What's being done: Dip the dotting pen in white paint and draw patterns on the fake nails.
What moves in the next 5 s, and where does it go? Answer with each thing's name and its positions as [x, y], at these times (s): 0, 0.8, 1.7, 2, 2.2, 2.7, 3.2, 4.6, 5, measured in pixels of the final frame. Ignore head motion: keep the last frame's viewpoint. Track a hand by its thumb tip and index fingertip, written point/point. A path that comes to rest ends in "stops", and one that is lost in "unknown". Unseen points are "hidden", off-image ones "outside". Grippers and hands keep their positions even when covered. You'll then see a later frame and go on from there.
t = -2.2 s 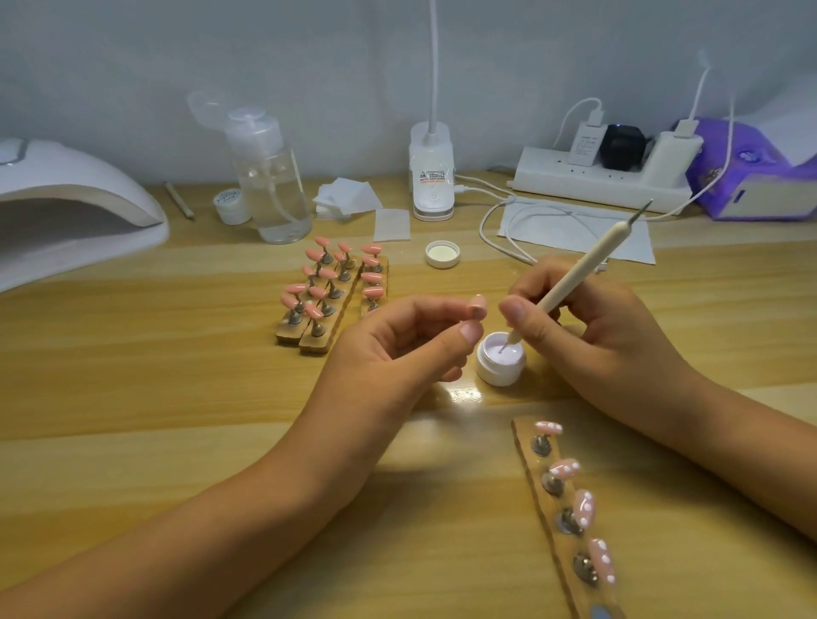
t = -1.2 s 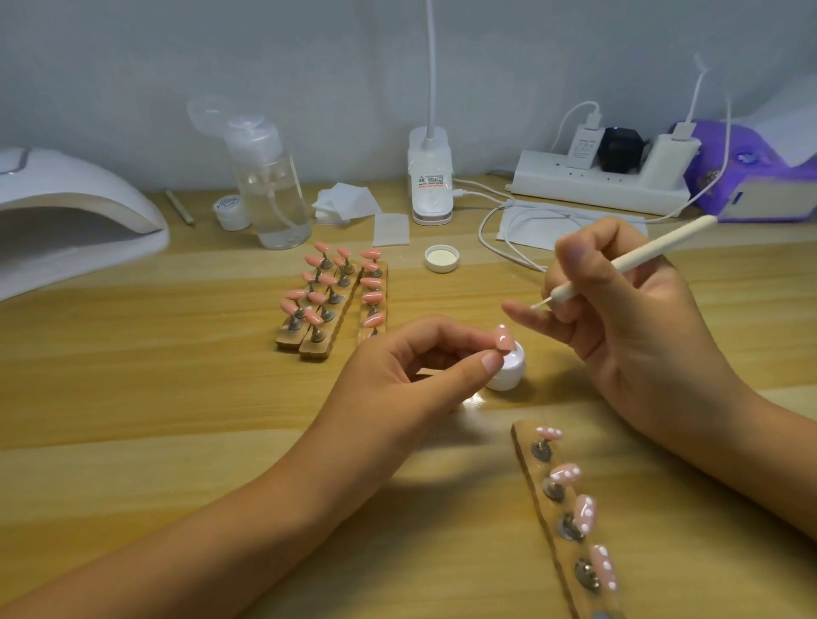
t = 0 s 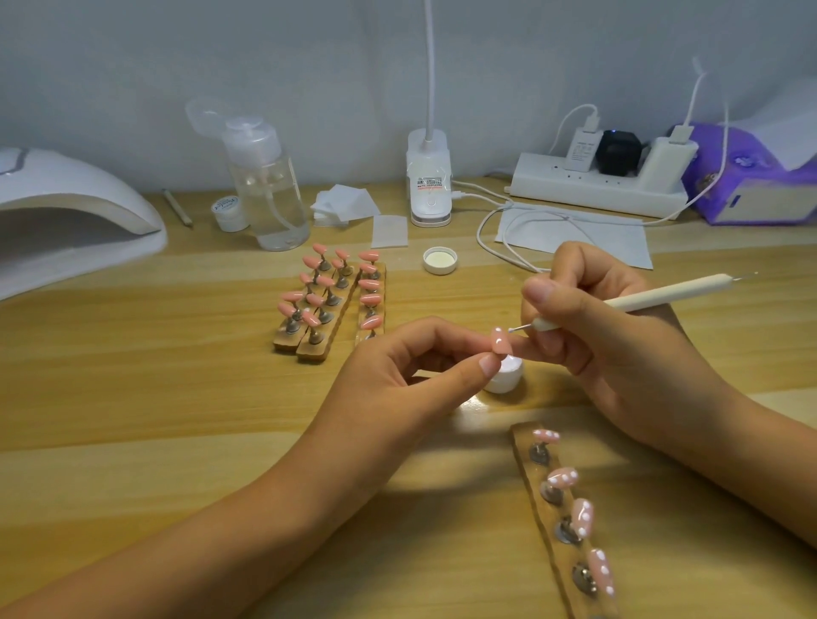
cream dotting pen: [634, 301] [629, 306] [620, 300] [620, 302] [618, 304] [618, 304] [616, 303] [605, 325] [609, 317]
pink fake nail on a metal stand: [500, 341] [501, 341] [499, 339] [498, 339] [498, 339] [498, 339] [498, 339] [480, 324] [481, 324]
left hand: [499, 365]/[511, 356] [497, 367]/[509, 362] [497, 364]/[509, 352] [499, 366]/[507, 356] [499, 363]/[506, 356] [493, 365]/[510, 353] [493, 362]/[508, 352] [485, 345]/[501, 334] [489, 343]/[500, 332]
right hand: [513, 293]/[563, 311] [508, 299]/[559, 311] [537, 283]/[562, 303] [527, 287]/[570, 314] [518, 293]/[568, 312] [524, 289]/[567, 311] [525, 290]/[561, 312] [498, 319]/[536, 338] [504, 308]/[538, 331]

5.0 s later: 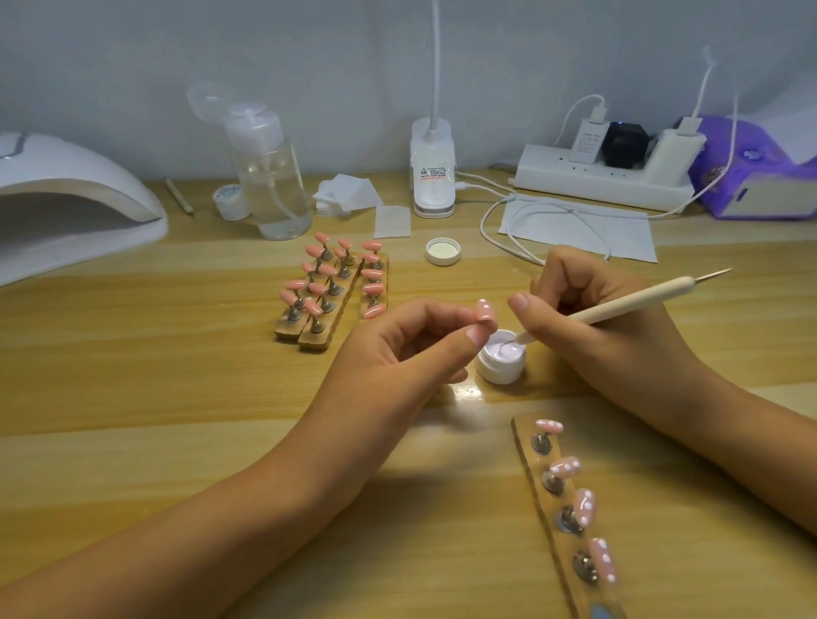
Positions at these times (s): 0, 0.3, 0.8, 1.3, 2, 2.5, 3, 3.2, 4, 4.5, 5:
cream dotting pen: [614, 308] [647, 272] [631, 288] [625, 294] [631, 284] [628, 290] [625, 291] [625, 291] [625, 292] [627, 286] [614, 258]
pink fake nail on a metal stand: [485, 313] [491, 318] [494, 321] [494, 322] [499, 325] [499, 324] [498, 323] [498, 324] [499, 324] [500, 324] [486, 312]
left hand: [493, 332]/[505, 321] [493, 345]/[509, 335] [497, 346]/[513, 336] [498, 347]/[514, 334] [497, 350]/[511, 338] [498, 349]/[515, 338] [498, 352]/[514, 338] [498, 349]/[515, 338] [500, 352]/[514, 338] [497, 350]/[516, 337] [490, 337]/[505, 323]
right hand: [508, 298]/[542, 322] [555, 244]/[588, 275] [549, 271]/[578, 297] [541, 280]/[564, 300] [532, 278]/[585, 300] [542, 276]/[574, 302] [537, 277]/[572, 303] [530, 282]/[572, 302] [536, 280]/[573, 306] [541, 260]/[572, 293] [548, 251]/[539, 315]

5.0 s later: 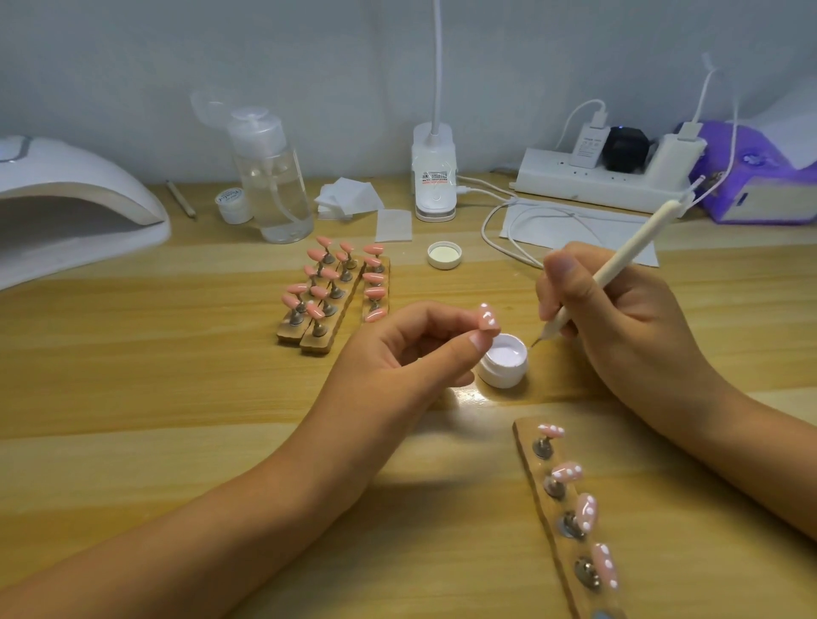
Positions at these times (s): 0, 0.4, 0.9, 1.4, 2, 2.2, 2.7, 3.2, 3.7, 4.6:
cream dotting pen: [615, 263] [587, 287] [579, 292] [644, 252] [647, 303] [644, 303] [644, 304] [643, 303] [644, 297] [574, 280]
pink fake nail on a metal stand: [488, 316] [486, 313] [487, 315] [494, 328] [501, 336] [501, 336] [500, 336] [500, 335] [501, 336] [480, 316]
left hand: [492, 342]/[506, 328] [483, 334]/[505, 323] [488, 338]/[507, 326] [501, 348]/[511, 333] [499, 360]/[510, 349] [499, 359]/[506, 353] [499, 358]/[507, 350] [501, 360]/[507, 352] [502, 359]/[512, 348] [485, 338]/[501, 327]
right hand: [550, 255]/[540, 319] [505, 296]/[519, 328] [492, 303]/[514, 334] [544, 262]/[572, 265] [536, 299]/[573, 308] [535, 302]/[572, 311] [534, 304]/[570, 313] [534, 306]/[564, 315] [533, 291]/[563, 303] [505, 298]/[506, 330]

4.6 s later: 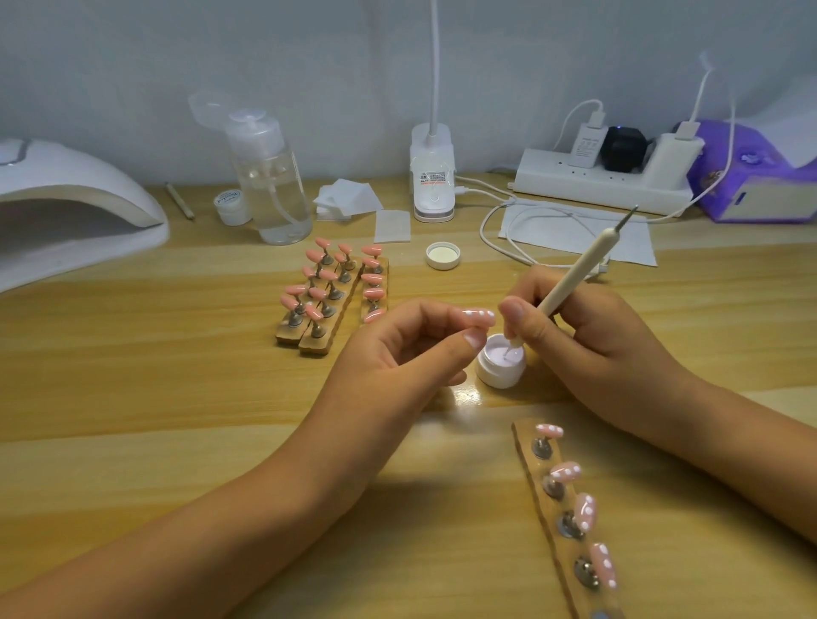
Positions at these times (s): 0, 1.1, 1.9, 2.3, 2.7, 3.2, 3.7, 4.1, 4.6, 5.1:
cream dotting pen: [572, 279] [651, 296] [639, 302] [635, 303] [635, 303] [638, 294] [573, 249] [545, 268] [543, 274] [649, 236]
pink fake nail on a metal stand: [477, 316] [503, 339] [506, 343] [507, 344] [507, 343] [506, 342] [477, 315] [479, 317] [477, 315] [485, 323]
left hand: [483, 338]/[498, 327] [503, 362]/[516, 352] [503, 364]/[507, 358] [504, 365]/[511, 355] [505, 364]/[512, 353] [507, 364]/[513, 357] [485, 338]/[499, 320] [485, 339]/[501, 326] [484, 336]/[498, 324] [490, 347]/[506, 334]
right hand: [502, 298]/[504, 330] [531, 287]/[572, 292] [529, 297]/[576, 310] [528, 295]/[571, 312] [534, 294]/[569, 314] [545, 267]/[560, 299] [512, 288]/[504, 298] [492, 317]/[492, 324] [492, 317]/[488, 324] [549, 249]/[570, 249]

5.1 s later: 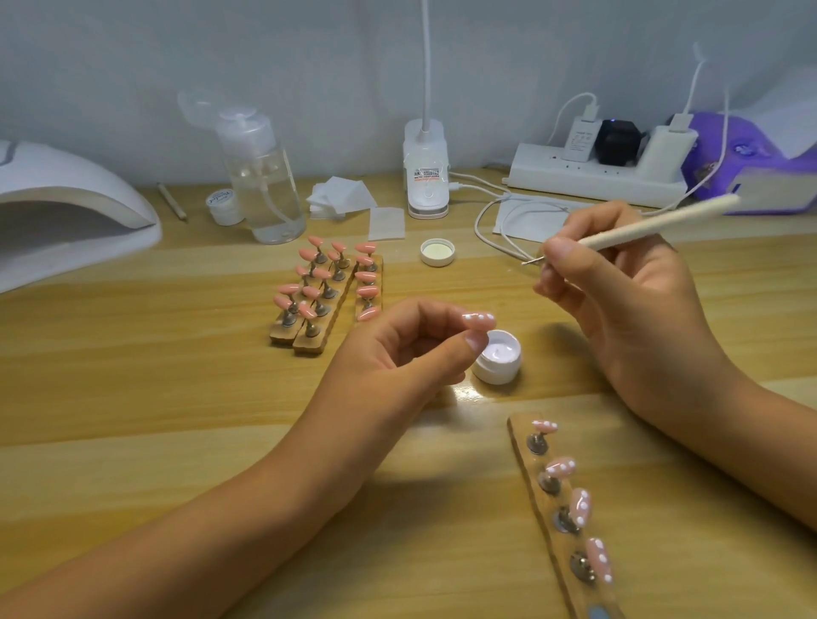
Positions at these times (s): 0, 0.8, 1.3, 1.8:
cream dotting pen: [642, 228] [630, 296] stops
pink fake nail on a metal stand: [479, 319] [506, 347] stops
left hand: [483, 343]/[500, 329] [510, 366]/[508, 362] stops
right hand: [542, 244]/[563, 243] [519, 307]/[549, 313] [515, 313]/[546, 317] [514, 313]/[545, 317]

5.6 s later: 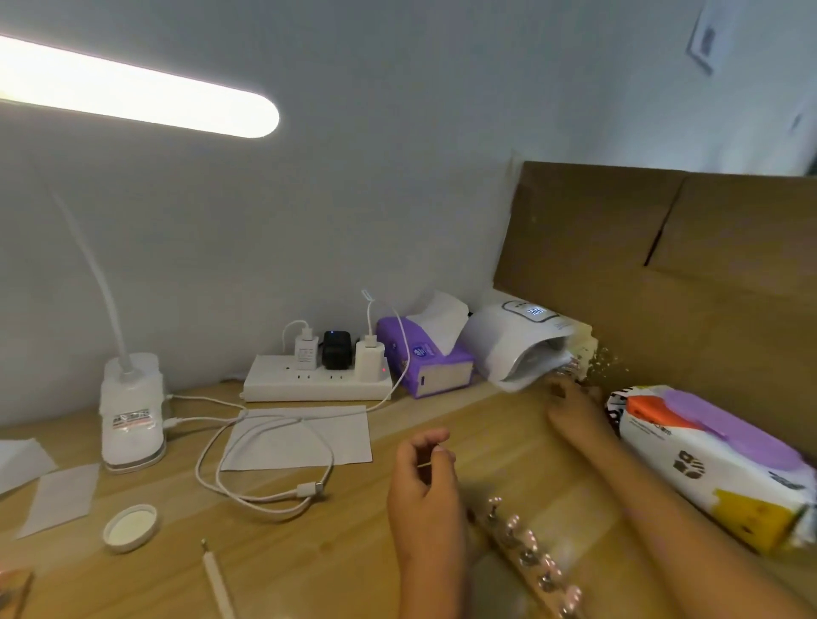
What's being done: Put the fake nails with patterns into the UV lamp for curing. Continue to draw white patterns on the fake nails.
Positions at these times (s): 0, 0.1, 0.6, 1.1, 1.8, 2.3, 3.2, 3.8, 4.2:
cream dotting pen: [217, 583] [217, 583] [217, 583] [217, 583] [217, 583] [217, 583] [217, 583] [217, 583] outside
pink fake nail on a metal stand: [572, 599] [572, 599] [572, 599] [572, 599] [562, 429] hidden hidden hidden hidden
wooden strip with polka-dot nails: [526, 558] [526, 558] [526, 558] [526, 558] [554, 424] [533, 363] [500, 372] hidden hidden
second wooden strip with decorated nails: [569, 371] [572, 370] [577, 367] [586, 373] [586, 373] hidden hidden hidden hidden
left hand: [438, 447]/[450, 431] [439, 448]/[450, 434] [460, 451]/[476, 443] [452, 456]/[467, 442] [445, 459]/[460, 444] [469, 457]/[487, 450] [468, 458]/[489, 453] outside outside
right hand: [558, 406]/[551, 389] [555, 401]/[549, 393] [550, 391]/[562, 371] [591, 561]/[575, 542] [545, 439]/[568, 465] [525, 375]/[529, 383] [512, 296]/[502, 279] [277, 560]/[253, 526] [206, 600]/[185, 592]

